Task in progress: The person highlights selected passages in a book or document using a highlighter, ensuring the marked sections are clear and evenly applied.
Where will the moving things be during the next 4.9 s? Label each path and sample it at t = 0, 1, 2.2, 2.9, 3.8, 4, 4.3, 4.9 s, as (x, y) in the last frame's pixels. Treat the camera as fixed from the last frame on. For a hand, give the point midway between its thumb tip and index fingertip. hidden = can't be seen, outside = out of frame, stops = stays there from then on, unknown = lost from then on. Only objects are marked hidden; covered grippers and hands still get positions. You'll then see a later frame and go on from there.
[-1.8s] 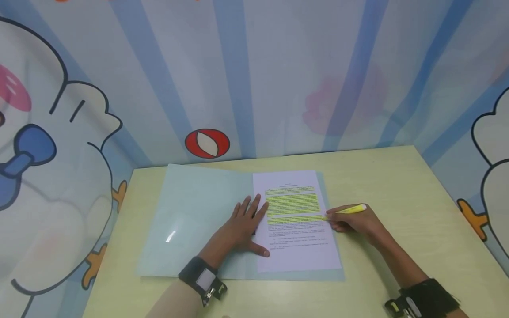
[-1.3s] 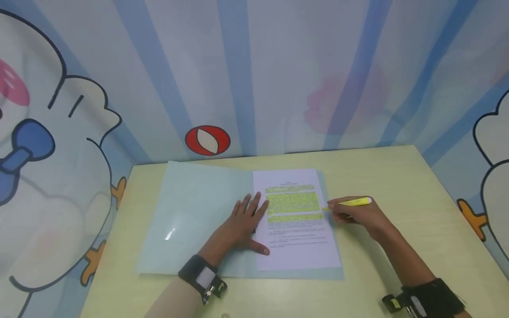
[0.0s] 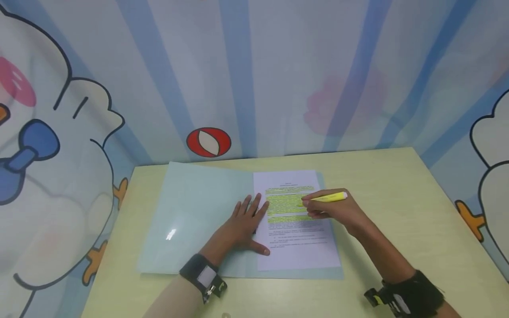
yellow highlighter: (326, 199) (295, 205) (288, 213) (287, 215) (289, 215) stops
right hand: (301, 199) (275, 206) (270, 212) (270, 213) (271, 214) stops

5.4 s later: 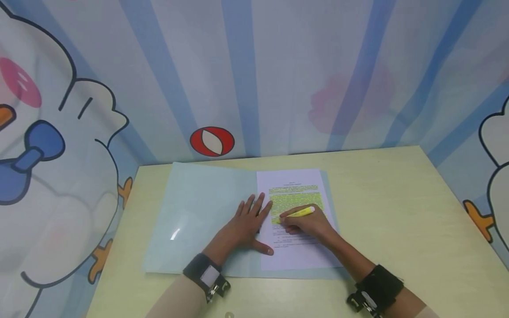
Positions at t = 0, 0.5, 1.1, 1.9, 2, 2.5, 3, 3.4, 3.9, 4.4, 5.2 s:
yellow highlighter: (297, 214) (300, 213) (301, 213) (305, 213) (305, 214) (307, 213) (308, 213) (311, 213) (312, 213) (314, 213) (317, 213)
right hand: (279, 214) (281, 213) (283, 213) (287, 214) (287, 214) (288, 213) (290, 213) (291, 213) (293, 213) (295, 213) (298, 213)

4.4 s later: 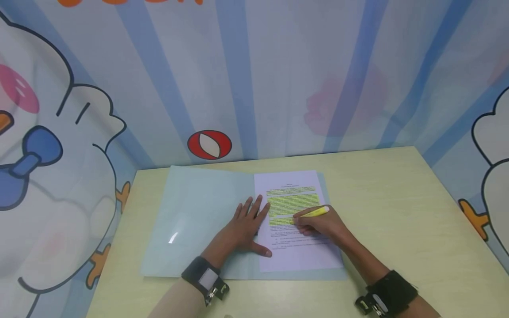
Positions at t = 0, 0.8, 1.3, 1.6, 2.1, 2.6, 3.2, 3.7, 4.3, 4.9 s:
yellow highlighter: (312, 214) (315, 214) (317, 214) (318, 214) (319, 214) (323, 213) (326, 214) (327, 213) (330, 213) (332, 213)
right hand: (293, 214) (295, 214) (297, 214) (298, 214) (299, 213) (302, 213) (304, 213) (305, 214) (308, 213) (310, 213)

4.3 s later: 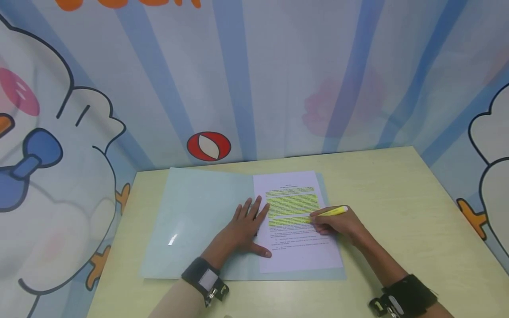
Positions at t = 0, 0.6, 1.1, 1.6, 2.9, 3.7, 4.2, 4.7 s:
yellow highlighter: (328, 214) (331, 214) (334, 213) (336, 213) (343, 213) (346, 213) (345, 207) (326, 206)
right hand: (307, 213) (309, 213) (311, 213) (314, 213) (319, 212) (322, 212) (320, 207) (303, 206)

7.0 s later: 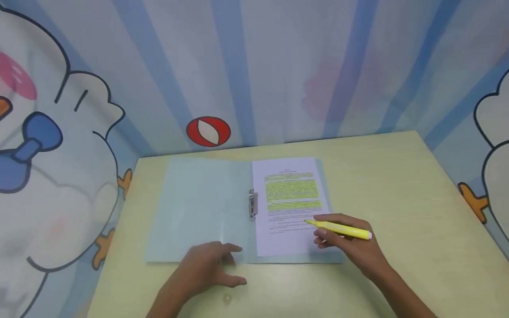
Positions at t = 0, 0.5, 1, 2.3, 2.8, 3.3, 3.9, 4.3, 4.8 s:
yellow highlighter: (340, 229) (348, 235) (343, 233) (326, 231) (319, 228) (316, 228) (311, 230) (310, 231) (305, 233)
clear highlighter cap: (227, 299) (227, 299) (220, 290) (215, 259) (217, 254) (223, 248) (230, 246) (234, 245) (241, 242)
left hand: (243, 259) (233, 287) (228, 280) (222, 252) (225, 247) (232, 242) (239, 239) (243, 238) (250, 235)
right hand: (311, 221) (320, 226) (317, 224) (304, 222) (297, 221) (294, 221) (290, 224) (288, 226) (284, 227)

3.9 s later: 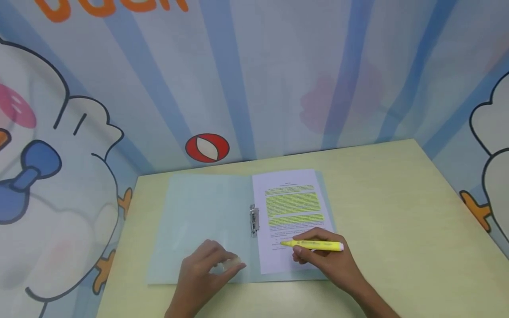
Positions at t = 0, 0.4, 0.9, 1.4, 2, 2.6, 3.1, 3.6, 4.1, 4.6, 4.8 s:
yellow highlighter: (313, 245) (312, 246) (307, 248) (302, 249) (299, 251) (296, 252) (294, 254) (293, 256) (287, 255) (293, 261) (293, 261)
clear highlighter cap: (231, 264) (236, 263) (243, 260) (248, 258) (255, 257) (260, 256) (263, 258) (263, 259) (259, 257) (267, 260) (268, 262)
left hand: (241, 256) (244, 256) (252, 252) (257, 250) (262, 249) (267, 250) (271, 251) (270, 251) (266, 252) (271, 255) (272, 257)
right hand: (291, 240) (290, 242) (285, 243) (281, 244) (279, 246) (277, 247) (275, 249) (275, 249) (307, 211) (305, 203) (303, 205)

